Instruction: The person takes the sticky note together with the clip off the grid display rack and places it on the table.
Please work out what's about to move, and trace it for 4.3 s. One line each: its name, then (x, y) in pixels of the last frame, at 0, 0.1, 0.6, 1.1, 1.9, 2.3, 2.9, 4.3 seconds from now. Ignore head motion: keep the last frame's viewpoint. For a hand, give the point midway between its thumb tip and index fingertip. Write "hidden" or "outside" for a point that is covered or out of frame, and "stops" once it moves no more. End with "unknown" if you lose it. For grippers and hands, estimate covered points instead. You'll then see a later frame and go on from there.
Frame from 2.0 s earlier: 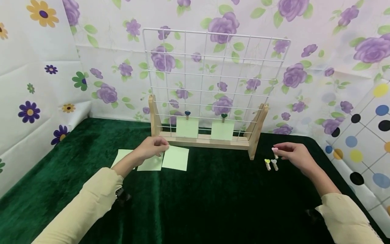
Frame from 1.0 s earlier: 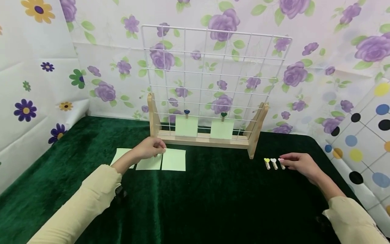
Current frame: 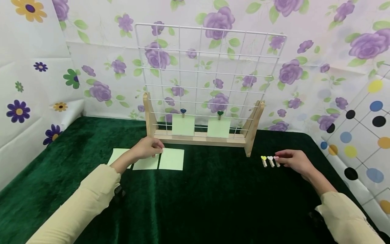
left hand: (162, 148) (162, 148) (161, 147) (161, 145) (163, 133) (167, 126) (169, 123) (171, 120)
right hand: (270, 155) (270, 155) (271, 153) (273, 145) (250, 143) (230, 137) (208, 124) (182, 108)

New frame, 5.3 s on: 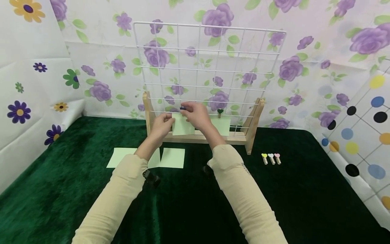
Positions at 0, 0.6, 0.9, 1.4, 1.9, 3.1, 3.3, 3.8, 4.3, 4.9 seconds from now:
light green sticky note: (183, 125) (183, 125) (183, 125) (182, 125) (181, 126) (185, 132) (187, 133) (191, 140) (193, 143) (195, 152)
blue heart clip: (183, 108) (183, 109) (183, 110) (183, 111) (183, 110) (190, 112) (192, 115) (200, 120) (216, 127) (233, 138)
left hand: (173, 118) (173, 117) (173, 117) (173, 116) (174, 117) (177, 121) (178, 123) (184, 127) (183, 134) (185, 141)
right hand: (179, 108) (179, 109) (179, 109) (179, 108) (179, 107) (186, 110) (189, 113) (195, 121) (211, 126) (228, 135)

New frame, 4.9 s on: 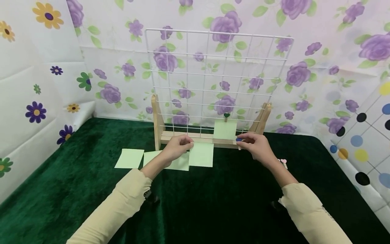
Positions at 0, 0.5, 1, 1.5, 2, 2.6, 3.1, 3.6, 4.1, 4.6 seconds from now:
blue heart clip: (239, 142) (257, 148) (279, 151) (291, 156) (293, 161) stops
right hand: (234, 139) (251, 144) (273, 146) (284, 152) (284, 156) (283, 158) (283, 156) (284, 152) (280, 149) (262, 147)

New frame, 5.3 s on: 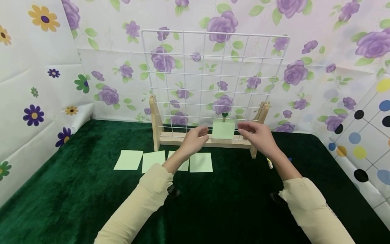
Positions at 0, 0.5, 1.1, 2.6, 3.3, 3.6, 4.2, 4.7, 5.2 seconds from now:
light green sticky note: (224, 129) (224, 129) (224, 130) (227, 130) (225, 130) (224, 130) (222, 132) (220, 133) (219, 136)
left hand: (206, 131) (209, 127) (211, 124) (215, 123) (213, 123) (212, 122) (211, 123) (211, 124) (210, 126)
right hand: (235, 127) (227, 117) (221, 114) (219, 115) (219, 114) (219, 113) (220, 113) (220, 112) (217, 113)

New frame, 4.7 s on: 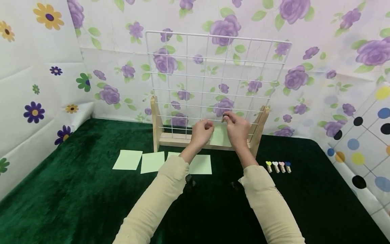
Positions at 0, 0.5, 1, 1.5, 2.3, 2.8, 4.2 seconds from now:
light green sticky note: (221, 135) (219, 138) (218, 146) (219, 154) (223, 162) (225, 162) (226, 164)
green heart clip: (225, 117) (222, 117) (229, 127) (242, 139) (269, 154) (286, 154) (295, 166)
left hand: (211, 126) (210, 128) (210, 137) (209, 141) (211, 151) (214, 152) (214, 153)
right hand: (221, 114) (218, 115) (225, 126) (237, 138) (265, 151) (280, 152) (288, 162)

